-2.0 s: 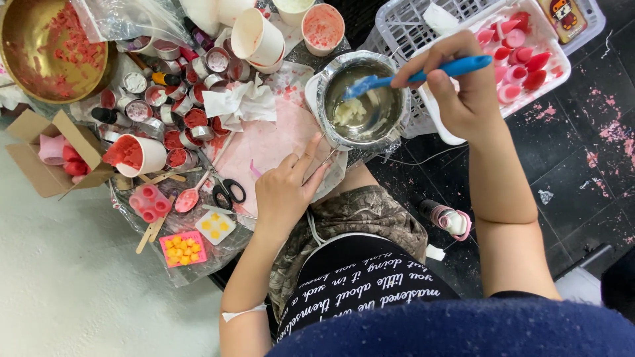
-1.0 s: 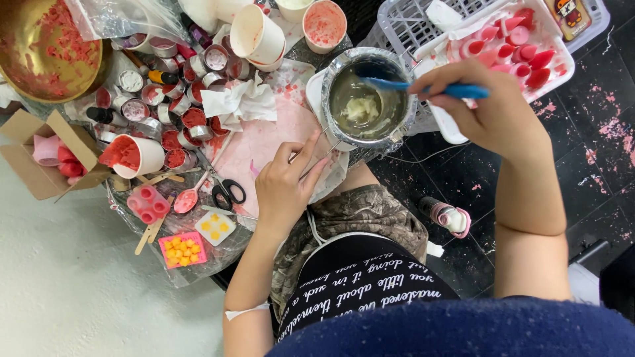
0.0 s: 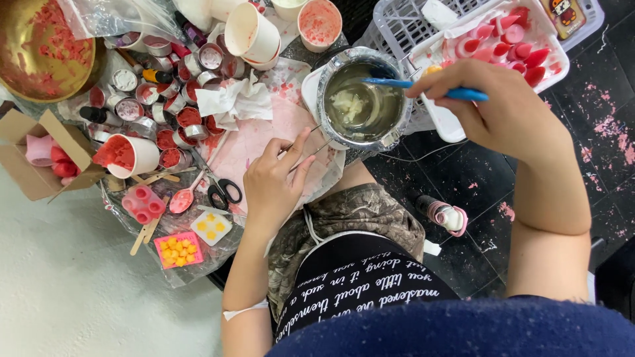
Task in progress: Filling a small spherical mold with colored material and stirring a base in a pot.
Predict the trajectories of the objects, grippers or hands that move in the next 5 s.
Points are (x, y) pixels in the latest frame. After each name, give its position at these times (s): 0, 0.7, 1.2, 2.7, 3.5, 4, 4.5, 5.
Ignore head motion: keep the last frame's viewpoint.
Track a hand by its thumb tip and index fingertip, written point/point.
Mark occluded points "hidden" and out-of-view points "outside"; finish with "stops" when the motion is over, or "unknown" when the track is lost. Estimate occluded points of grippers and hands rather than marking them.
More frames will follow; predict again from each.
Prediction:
blue silicone spatula: (421, 87) (428, 111) (433, 101) (501, 88) (476, 99) (524, 86) (449, 98) (443, 117)
left hand: (313, 159)/(309, 131) (319, 166)/(311, 137) (333, 153)/(312, 122) (330, 155)/(317, 132) stops
right hand: (436, 100)/(438, 91) (477, 108)/(470, 108) (496, 101)/(482, 104) (575, 64)/(562, 67) (536, 66)/(538, 68) (609, 77)/(600, 61) (472, 99)/(477, 96) (473, 108)/(474, 105)

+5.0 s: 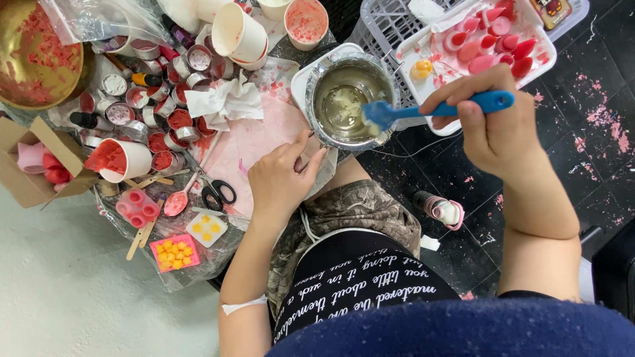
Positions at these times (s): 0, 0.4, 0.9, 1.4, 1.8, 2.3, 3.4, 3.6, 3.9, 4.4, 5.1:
blue silicone spatula: (435, 109) (434, 93) (408, 100) (418, 104) (422, 88) (397, 94) (398, 113) (395, 101) (406, 98) (390, 100) (386, 118)
right hand: (465, 99)/(466, 96) (487, 96)/(480, 88) (439, 116)/(435, 113) (459, 127)/(451, 115) (458, 101)/(468, 88) (420, 99)/(422, 88) (421, 82)/(422, 97) (418, 76)/(415, 88) (424, 68)/(422, 84) (414, 68)/(412, 89) (386, 103)/(396, 107)

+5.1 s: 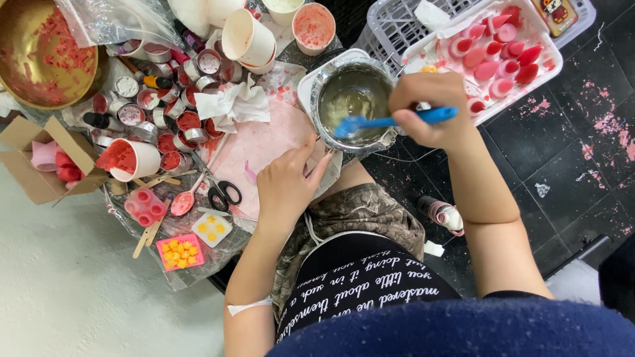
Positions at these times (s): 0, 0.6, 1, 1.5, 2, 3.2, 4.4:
blue silicone spatula: (393, 121) (390, 109) (394, 118) (391, 106) (416, 103) (387, 107) (383, 111)
right hand: (393, 106)/(403, 111) (400, 102)/(409, 111) (399, 106)/(402, 113) (396, 100)/(406, 105) (433, 93)/(421, 102) (400, 76)/(395, 102) (380, 81)/(386, 105)

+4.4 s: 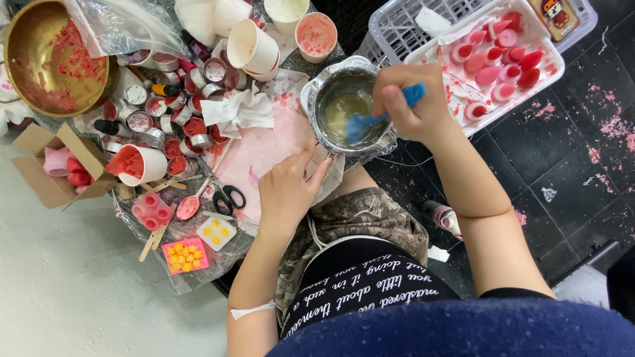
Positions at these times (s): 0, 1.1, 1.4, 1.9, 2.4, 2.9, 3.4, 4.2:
blue silicone spatula: (383, 113) (386, 112) (386, 102) (392, 136) (323, 183) (332, 179) (333, 168) (326, 158)
small steel melting pot with wire handle: (353, 108) (353, 109) (352, 107) (338, 134) (286, 183) (286, 173) (286, 171) (293, 168)
left hand: (328, 162)/(314, 137) (327, 163)/(314, 138) (325, 164)/(314, 135) (309, 188)/(300, 161) (290, 225)/(273, 210) (279, 206)/(278, 204) (279, 203)/(271, 210) (314, 211)/(306, 206)
right hand: (380, 83)/(386, 107) (384, 85)/(386, 102) (393, 79)/(394, 100) (390, 122)/(392, 133) (323, 196)/(333, 192) (330, 174)/(336, 179) (329, 158)/(330, 169) (326, 150)/(330, 159)

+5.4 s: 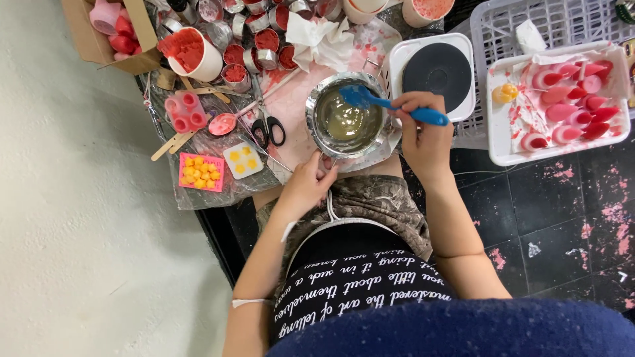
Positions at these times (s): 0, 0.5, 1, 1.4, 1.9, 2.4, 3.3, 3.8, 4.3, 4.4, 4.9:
blue silicone spatula: (392, 105) (354, 141) (350, 151) (380, 126) (385, 133) (385, 118) (389, 131) (377, 145) (374, 145) (390, 138) (393, 123)
left hand: (338, 168)/(330, 160) (328, 169)/(319, 159) (329, 168)/(319, 153) (326, 165)/(316, 148) (327, 165)/(317, 152) stops
right hand: (401, 109)/(409, 106) (353, 149)/(359, 146) (353, 169)/(353, 156) (390, 135)/(388, 133) (388, 132)/(397, 143) (380, 124)/(388, 129) (390, 152)/(393, 140) (380, 150)/(389, 145) (390, 160)/(387, 156) (403, 145)/(397, 149) (390, 123)/(399, 133)

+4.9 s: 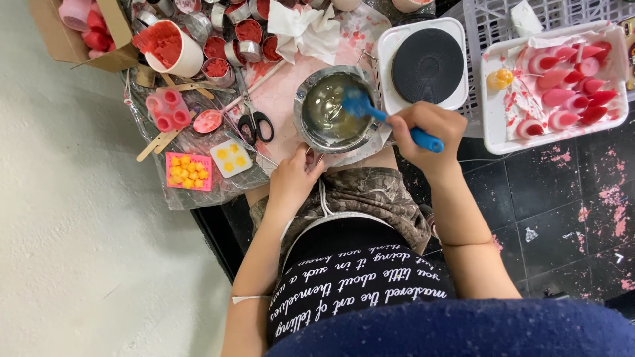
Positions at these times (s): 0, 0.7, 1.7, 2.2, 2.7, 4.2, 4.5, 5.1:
blue silicone spatula: (389, 120) (391, 118) (373, 122) (388, 118) (382, 144) (380, 128) (387, 112) (373, 118)
right hand: (387, 119)/(395, 130) (391, 104)/(396, 125) (378, 104)/(396, 122) (383, 137)/(395, 127) (384, 146)/(386, 154) (398, 112)/(393, 135) (397, 104)/(388, 125) (381, 104)/(377, 124)

